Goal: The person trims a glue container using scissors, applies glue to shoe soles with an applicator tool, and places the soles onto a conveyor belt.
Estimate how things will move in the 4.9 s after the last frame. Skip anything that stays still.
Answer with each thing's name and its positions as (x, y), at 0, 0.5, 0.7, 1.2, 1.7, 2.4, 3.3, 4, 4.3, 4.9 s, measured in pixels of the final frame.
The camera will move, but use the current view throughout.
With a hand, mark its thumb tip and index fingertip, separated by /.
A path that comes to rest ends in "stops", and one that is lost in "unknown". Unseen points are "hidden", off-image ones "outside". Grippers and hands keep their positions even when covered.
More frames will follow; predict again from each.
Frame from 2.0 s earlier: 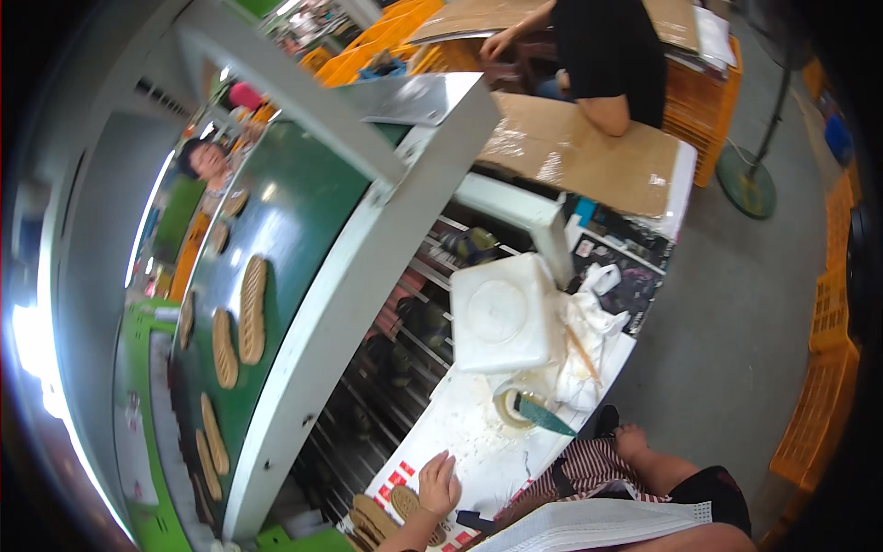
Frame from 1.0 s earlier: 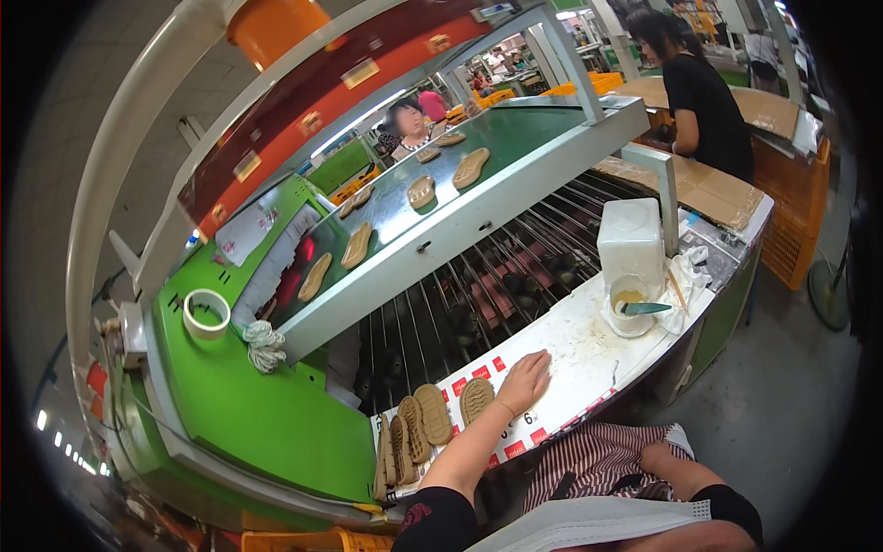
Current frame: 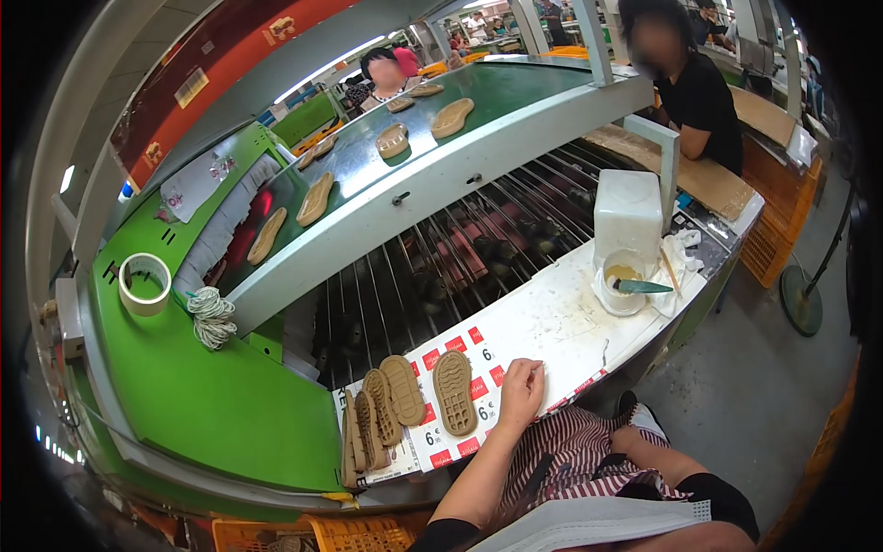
left hand: (541, 372)/(540, 365) (531, 373)/(531, 368) (530, 373)/(532, 369) (529, 373)/(531, 369) (531, 372)/(532, 369) (533, 372)/(535, 368) (494, 541)/(521, 541) (635, 535)/(631, 528) (624, 523)/(624, 517) (625, 523)/(626, 517)
right hand: (610, 448)/(613, 443) (609, 447)/(609, 442) (609, 446)/(609, 441) (609, 446)/(609, 441) (612, 446)/(611, 441) (612, 445)/(612, 441) (626, 437)/(629, 429) (616, 445)/(621, 437) (610, 448)/(613, 440) (607, 450)/(611, 440)

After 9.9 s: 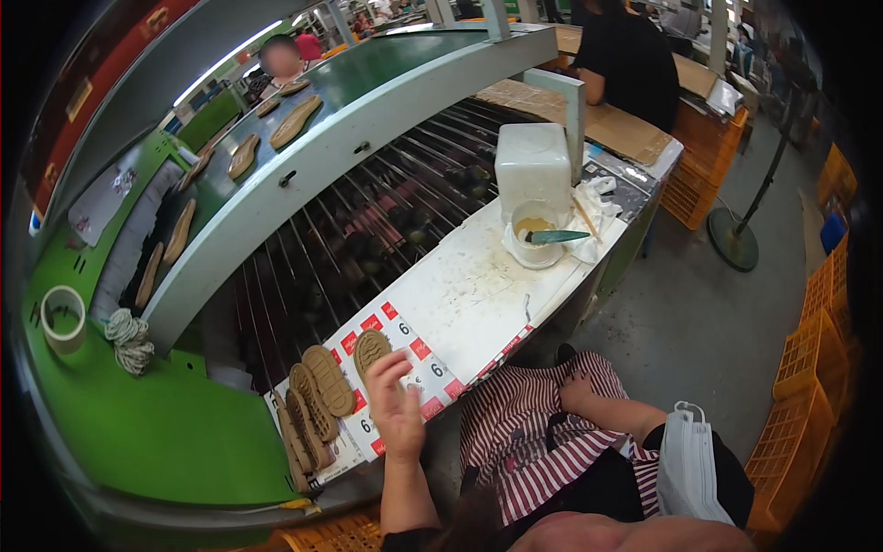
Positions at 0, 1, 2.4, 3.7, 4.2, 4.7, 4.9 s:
left hand: (409, 385)/(402, 364) (649, 478)/(689, 452) (569, 422)/(577, 421) outside unknown

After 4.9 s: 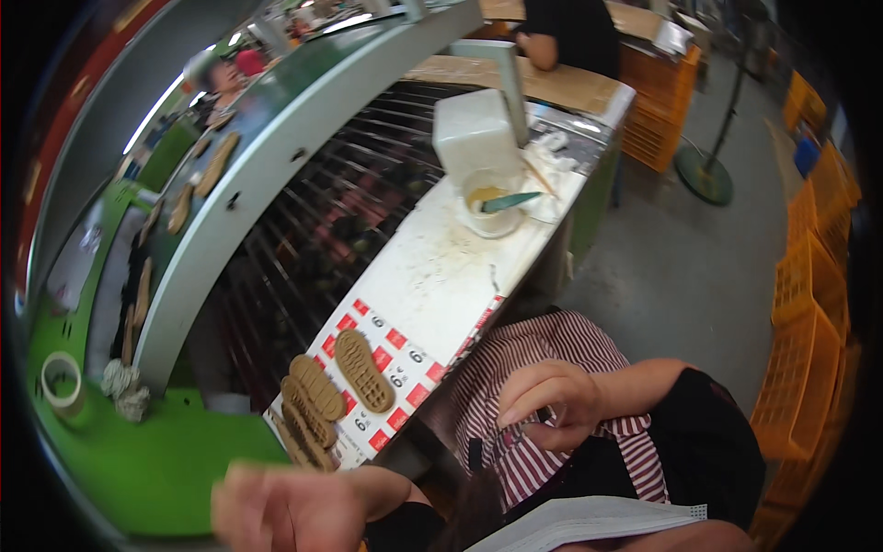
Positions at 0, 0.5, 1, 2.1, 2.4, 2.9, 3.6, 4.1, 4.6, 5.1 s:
tan rubber shoe sole: (363, 370) (363, 370) (363, 370) (363, 370) (363, 370) (367, 363) (366, 359) (364, 376) (383, 348) (385, 325)
green-handled glue brush: (508, 201) (508, 201) (508, 201) (508, 201) (501, 196) (496, 178) (499, 189) (497, 194) (503, 194) (496, 188)
left hand: outside/(281, 545) (259, 195)/(236, 185) (230, 161)/(203, 174) (372, 373)/(368, 362) (376, 407)/(374, 401) (392, 383)/(366, 375) (386, 376)/(345, 376) (367, 385)/(368, 374) (366, 366)/(385, 341) (403, 339)/(392, 307)
right hand: (525, 430)/(506, 423) (531, 364)/(523, 361) (566, 365)/(560, 367) (537, 201)/(552, 172) (511, 185)/(515, 181) (503, 171)/(497, 166) (499, 184)/(509, 177) (494, 187)/(507, 181) (497, 196)/(515, 193) (492, 187)/(508, 184)

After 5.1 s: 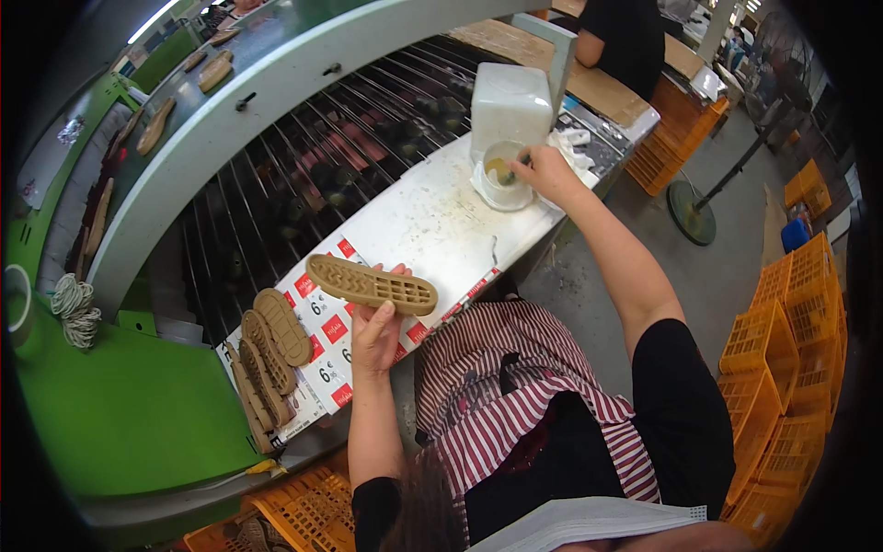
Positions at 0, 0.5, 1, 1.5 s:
tan rubber shoe sole: (371, 284) (403, 243) (381, 217) (393, 218)
left hand: (391, 303)/(379, 266) (398, 256)/(421, 234) (354, 223)/(405, 208) (385, 229)/(406, 205)

